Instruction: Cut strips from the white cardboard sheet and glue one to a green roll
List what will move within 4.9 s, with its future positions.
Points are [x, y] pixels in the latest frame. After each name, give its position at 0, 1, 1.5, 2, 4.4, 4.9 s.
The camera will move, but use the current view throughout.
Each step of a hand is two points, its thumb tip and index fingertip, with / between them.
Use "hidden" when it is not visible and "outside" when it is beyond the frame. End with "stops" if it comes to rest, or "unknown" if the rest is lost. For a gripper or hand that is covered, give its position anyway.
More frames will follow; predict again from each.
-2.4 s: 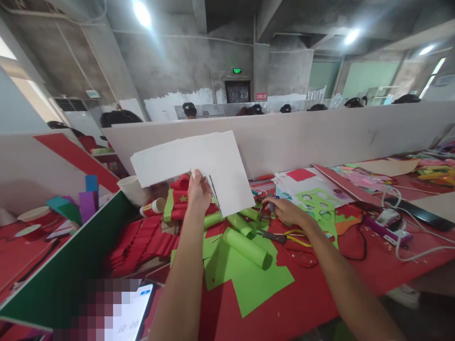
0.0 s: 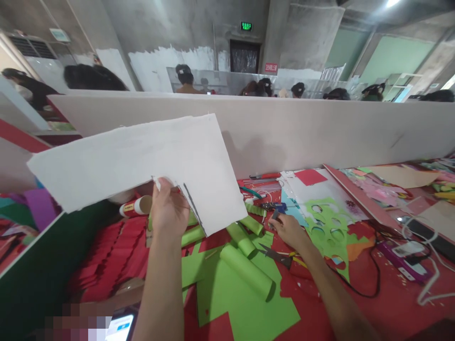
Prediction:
white L-shaped cardboard sheet: [167, 156] [174, 162] [183, 165] [190, 164] [188, 150] [204, 156]
red and yellow handled scissors: [287, 260] [287, 260] [299, 266] [291, 223] [266, 226] [254, 231]
left hand: [163, 176]/[166, 178] [169, 178]/[172, 178] [172, 178]/[178, 181] [180, 178]/[184, 179] [193, 173]/[189, 180] [206, 177]/[203, 182]
right hand: [271, 219]/[275, 228] [310, 281]/[293, 260] [313, 281]/[296, 256] [293, 227]/[278, 210] [262, 237]/[260, 238] [249, 238]/[248, 244]

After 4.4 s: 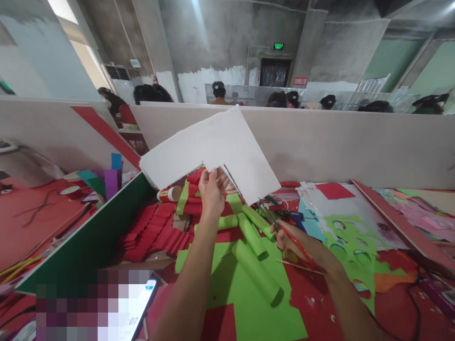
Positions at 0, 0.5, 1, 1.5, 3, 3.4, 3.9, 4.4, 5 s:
white L-shaped cardboard sheet: [217, 149] [229, 155] [229, 158] [232, 158] [221, 157] [222, 156] [223, 156] [223, 158] [220, 155]
red and yellow handled scissors: [279, 227] [266, 230] [264, 232] [263, 227] hidden [259, 232] stops
left hand: [218, 168]/[214, 174] [229, 173]/[225, 178] [229, 174]/[226, 179] [233, 175]/[231, 179] [224, 174]/[221, 179] [224, 173]/[222, 178] [227, 173]/[224, 178] [226, 173]/[223, 177] [221, 170]/[221, 175]
right hand: [274, 236]/[271, 237] [261, 234]/[260, 241] [259, 235]/[256, 240] [258, 232]/[260, 243] unknown

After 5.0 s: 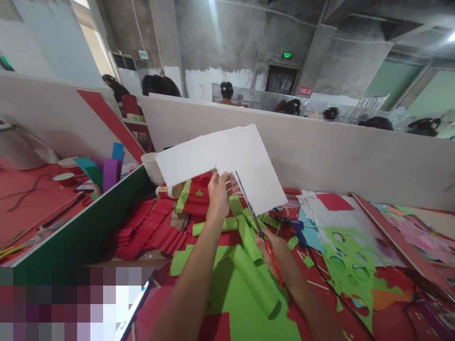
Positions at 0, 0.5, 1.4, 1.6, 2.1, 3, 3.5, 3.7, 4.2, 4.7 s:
white L-shaped cardboard sheet: [228, 155] [232, 156] [231, 158] [232, 157] [239, 157] [237, 161] [238, 163] [239, 163] [235, 162] [241, 162]
left hand: [229, 171]/[227, 176] [234, 171]/[233, 178] [234, 172]/[233, 179] [234, 172]/[233, 179] [243, 174]/[240, 183] [240, 175]/[238, 182] [241, 176]/[239, 182] [241, 176]/[239, 183] [238, 176]/[236, 183] [245, 176]/[242, 184]
right hand: [255, 237]/[256, 242] [257, 238]/[256, 242] [258, 236]/[259, 242] [258, 236]/[259, 241] [261, 234]/[261, 239] [264, 237]/[269, 230] unknown

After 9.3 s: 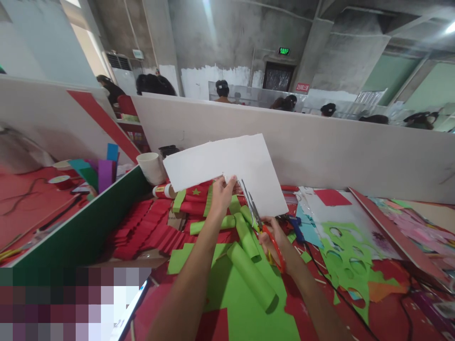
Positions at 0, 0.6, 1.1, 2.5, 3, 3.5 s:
white L-shaped cardboard sheet: [235, 162] [244, 164] [241, 165] [244, 163] stops
left hand: [238, 176]/[237, 183] [247, 178]/[245, 186] stops
right hand: [261, 232]/[258, 224] [257, 234]/[258, 223] [259, 232]/[258, 211] unknown

